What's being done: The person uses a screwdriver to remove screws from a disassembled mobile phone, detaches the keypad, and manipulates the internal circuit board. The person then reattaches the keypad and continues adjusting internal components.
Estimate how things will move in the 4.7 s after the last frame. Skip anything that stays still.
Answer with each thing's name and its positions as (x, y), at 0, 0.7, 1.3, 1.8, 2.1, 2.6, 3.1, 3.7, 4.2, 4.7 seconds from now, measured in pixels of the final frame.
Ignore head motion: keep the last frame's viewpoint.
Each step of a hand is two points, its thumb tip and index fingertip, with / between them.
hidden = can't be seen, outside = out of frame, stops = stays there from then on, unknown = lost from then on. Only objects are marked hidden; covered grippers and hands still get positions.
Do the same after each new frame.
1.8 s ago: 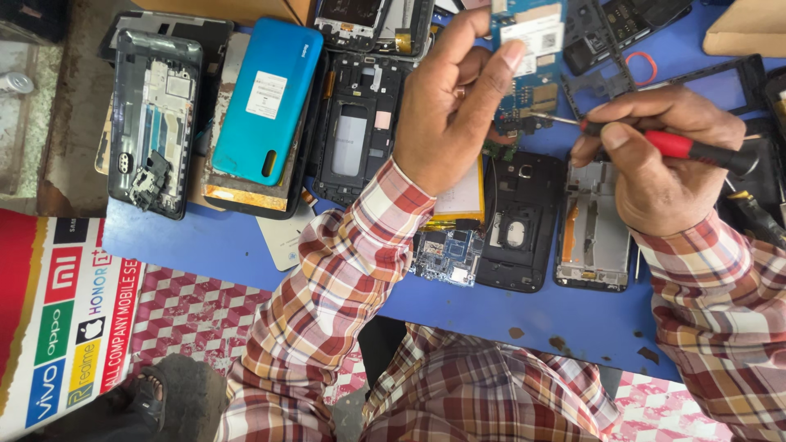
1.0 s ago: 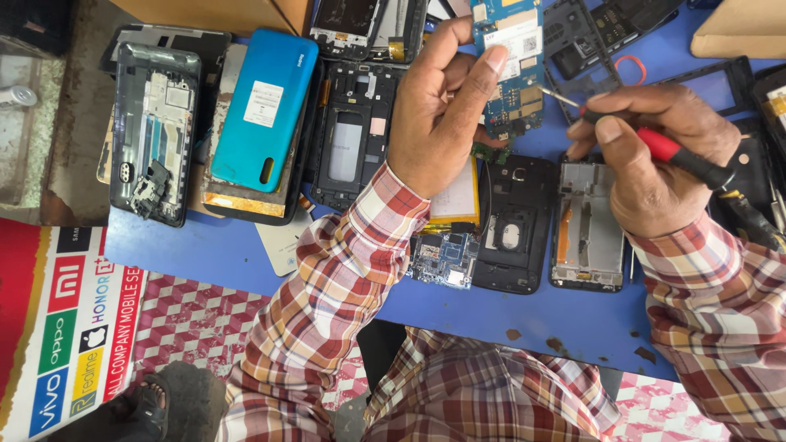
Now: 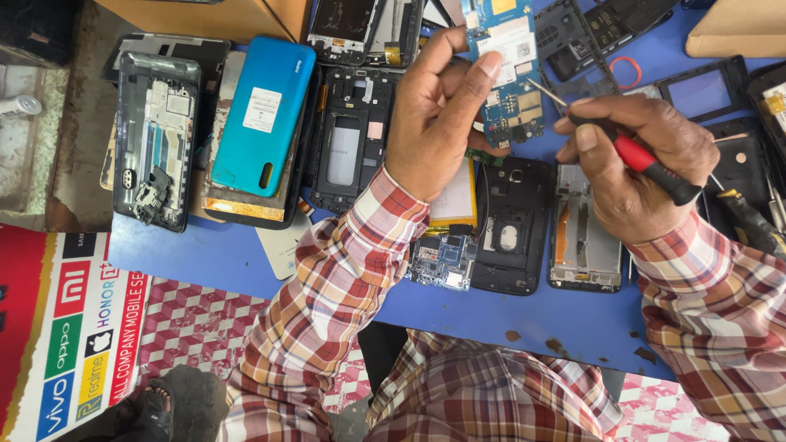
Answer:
blue phone circuit board: (505, 64) (549, 74) (564, 84) (561, 98) (557, 105) (557, 108) (558, 108) (566, 106) (570, 116) (572, 118)
red and black screwdriver: (631, 151) (649, 122) (645, 121) (646, 130) (641, 135) (640, 137) (637, 140) (659, 110) (659, 101) (661, 101)
left hand: (490, 64)/(499, 38) (529, 85)/(540, 50) (547, 97)/(562, 61) (554, 88)/(559, 61) (546, 80)/(552, 82) (547, 86)/(550, 88) (545, 84)/(551, 89) (534, 73)/(547, 73) (530, 75)/(538, 92) (531, 76)/(534, 98)
right hand: (586, 123)/(587, 110) (596, 110)/(597, 95) (594, 101)/(584, 99) (593, 112)/(584, 115) (586, 121)/(579, 118) (589, 121)/(580, 121) (582, 131)/(579, 125) (597, 112)/(596, 125) (607, 109)/(592, 128) (610, 111)/(594, 125)

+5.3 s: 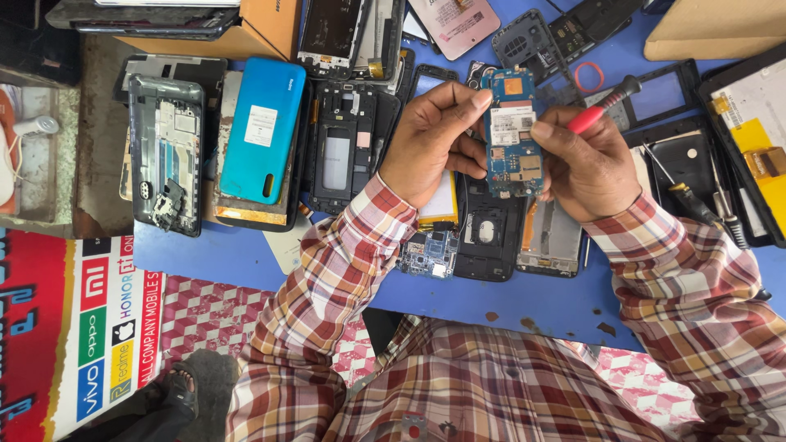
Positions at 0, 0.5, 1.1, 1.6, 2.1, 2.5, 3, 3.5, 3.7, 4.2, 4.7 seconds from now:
blue phone circuit board: (513, 131) (507, 136) (504, 136) (507, 135) (504, 137) (503, 133) (502, 136) (499, 133) (497, 134) (514, 113) (506, 136)
red and black screwdriver: (587, 119) (581, 122) (579, 125) (581, 123) (576, 127) (577, 128) (574, 131) (571, 134) (566, 136) (566, 137) (576, 157)
left hand: (478, 98)/(486, 114) (483, 101)/(486, 119) (486, 100)/(488, 123) (484, 99)/(490, 118) (485, 104)/(489, 122) (479, 97)/(486, 117) (484, 102)/(488, 121) (485, 105)/(483, 118) (483, 108)/(480, 121) (502, 137)/(496, 110) (504, 150)/(505, 127)
right hand: (545, 127)/(537, 147) (537, 132)/(532, 151) (534, 136)/(529, 155) (537, 133)/(531, 151) (532, 137)/(529, 156) (532, 135)/(527, 152) (527, 137)/(524, 157) (524, 139)/(521, 157) (522, 143)/(519, 158) (530, 134)/(521, 137) (532, 136)/(536, 129)

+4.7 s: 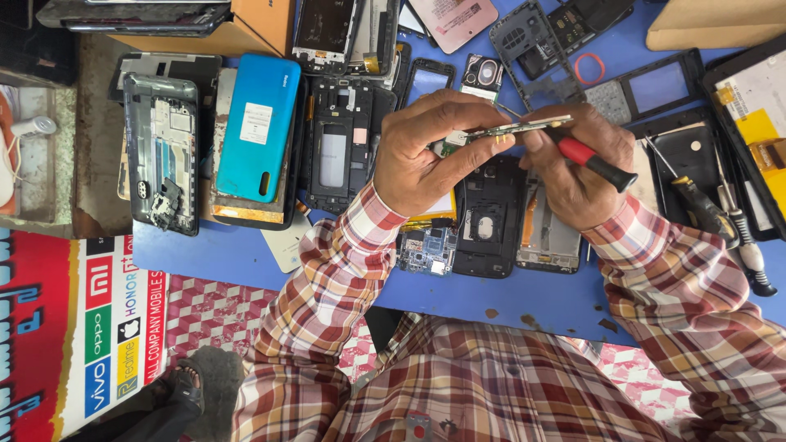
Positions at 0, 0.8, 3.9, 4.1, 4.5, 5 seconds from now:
blue phone circuit board: (504, 130) (447, 64) hidden hidden (403, 92) (474, 150)
red and black screwdriver: (576, 151) (617, 124) (601, 155) (511, 207) (498, 222) (639, 170)
small black plastic cover with oval opening: (484, 226) (484, 226) (484, 226) (484, 226) (476, 223) (586, 119)
left hand: (501, 144)/(502, 121) (439, 81)/(433, 66) unknown
right hand: (531, 130)/(535, 122) (584, 100)/(571, 96) (550, 153)/(568, 137) (474, 229)/(483, 173) (478, 241)/(479, 207) (581, 131)/(617, 125)

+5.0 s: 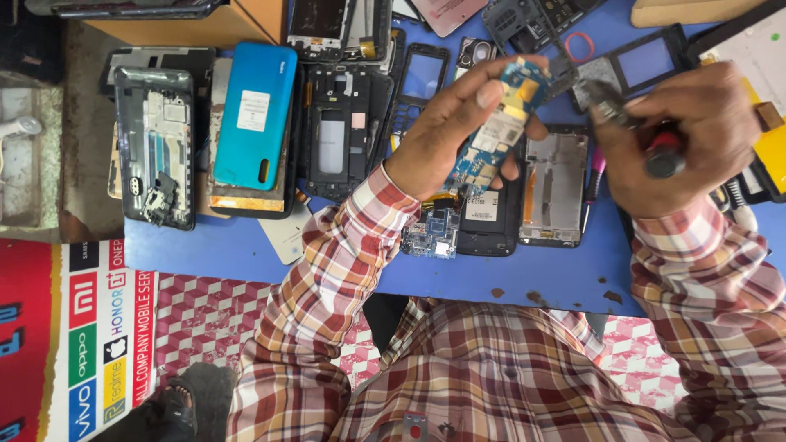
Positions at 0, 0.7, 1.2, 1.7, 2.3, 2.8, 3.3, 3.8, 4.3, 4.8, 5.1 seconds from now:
blue phone circuit board: (497, 129) (494, 118) (517, 110) (486, 101) (511, 149) (512, 161) (510, 160) (517, 160) (522, 150) (509, 125) (507, 128)
red and black screwdriver: (664, 145) (649, 140) (638, 149) (640, 146) (622, 159) (608, 161) (602, 162) (604, 166) (610, 162) (688, 125) (643, 141)
small black plastic cover with oval opening: (602, 101) (589, 100) (588, 93) (597, 88) (569, 114) (548, 125) (542, 125) (549, 125) (544, 115) (632, 63) (587, 87)
left hand: (486, 88)/(528, 66) (541, 140)/(516, 58) (530, 133)/(522, 60) (527, 123)/(507, 44) (495, 108)/(535, 122) (510, 116)/(546, 120) (513, 119)/(545, 107) (520, 124)/(548, 106) (502, 103)/(535, 120) (490, 83)/(534, 82) (488, 86)/(529, 93)
right hand: (601, 109)/(642, 100) (596, 112)/(631, 95) (574, 121)/(628, 87) (594, 120)/(644, 74) (566, 142)/(587, 81) (539, 158)/(564, 97) (533, 159)/(561, 95) (536, 157)/(570, 94) (537, 153)/(576, 95) (610, 91)/(659, 40) (581, 113)/(620, 62)

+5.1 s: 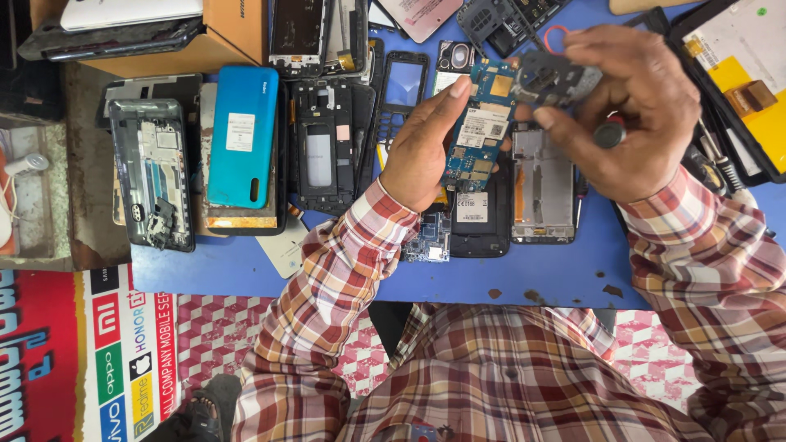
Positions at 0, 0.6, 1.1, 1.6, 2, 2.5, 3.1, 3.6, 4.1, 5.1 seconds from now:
blue phone circuit board: (481, 126) (492, 142) (508, 126) (513, 132) (514, 124) (502, 137) (511, 136) (483, 116) (484, 121) (492, 122)
red and black screwdriver: (612, 129) (591, 134) (599, 147) (599, 154) (610, 148) (593, 144) (618, 133) (642, 121) (569, 166) (599, 117)
small black plastic cover with oval opening: (549, 81) (521, 97) (529, 120) (532, 136) (525, 119) (515, 98) (535, 99) (557, 83) (527, 126) (505, 101)
left hand: (456, 88)/(500, 90) (480, 107)/(521, 103) (517, 153)/(535, 104) (515, 161)/(532, 112) (505, 144)/(530, 98) (485, 113)/(523, 100) (493, 120)/(526, 97) (497, 124)/(502, 68) (505, 130)/(506, 104) (464, 97)/(512, 74)
right hand: (550, 106)/(578, 53) (521, 130)/(547, 77) (537, 135)/(582, 96) (537, 137)/(583, 107) (538, 133)/(570, 95) (526, 127)/(554, 71) (554, 109)/(570, 81) (581, 93)/(595, 89) (501, 164)/(539, 133) (532, 114)/(541, 80)

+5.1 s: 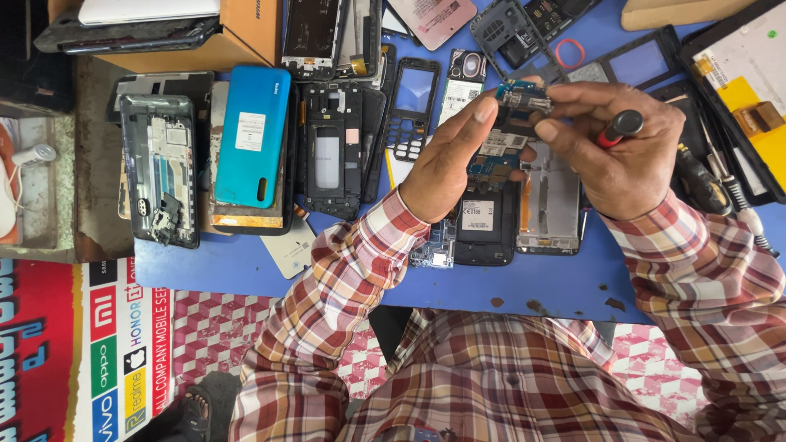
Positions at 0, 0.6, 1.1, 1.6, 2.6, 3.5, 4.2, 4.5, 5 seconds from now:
blue phone circuit board: (507, 133) (507, 139) (507, 140) (505, 141) (497, 141) (504, 150) (470, 117) (352, 105) (418, 103)
red and black screwdriver: (614, 133) (603, 138) (593, 144) (576, 160) (607, 136) (599, 158) (654, 132) (695, 109) (672, 108)
left hand: (481, 107)/(528, 87) (488, 110)/(527, 86) (481, 111)/(521, 89) (493, 134)/(510, 95) (473, 104)/(523, 110) (487, 115)/(529, 107) (445, 99)/(483, 86) (308, 77)/(349, 77) (382, 73)/(417, 63)
right hand: (547, 126)/(557, 94) (543, 126)/(555, 100) (537, 128)/(551, 99) (516, 150)/(538, 98) (539, 134)/(556, 90) (528, 150)/(556, 105) (590, 123)/(617, 88) (687, 88)/(680, 90) (671, 83)/(678, 75)

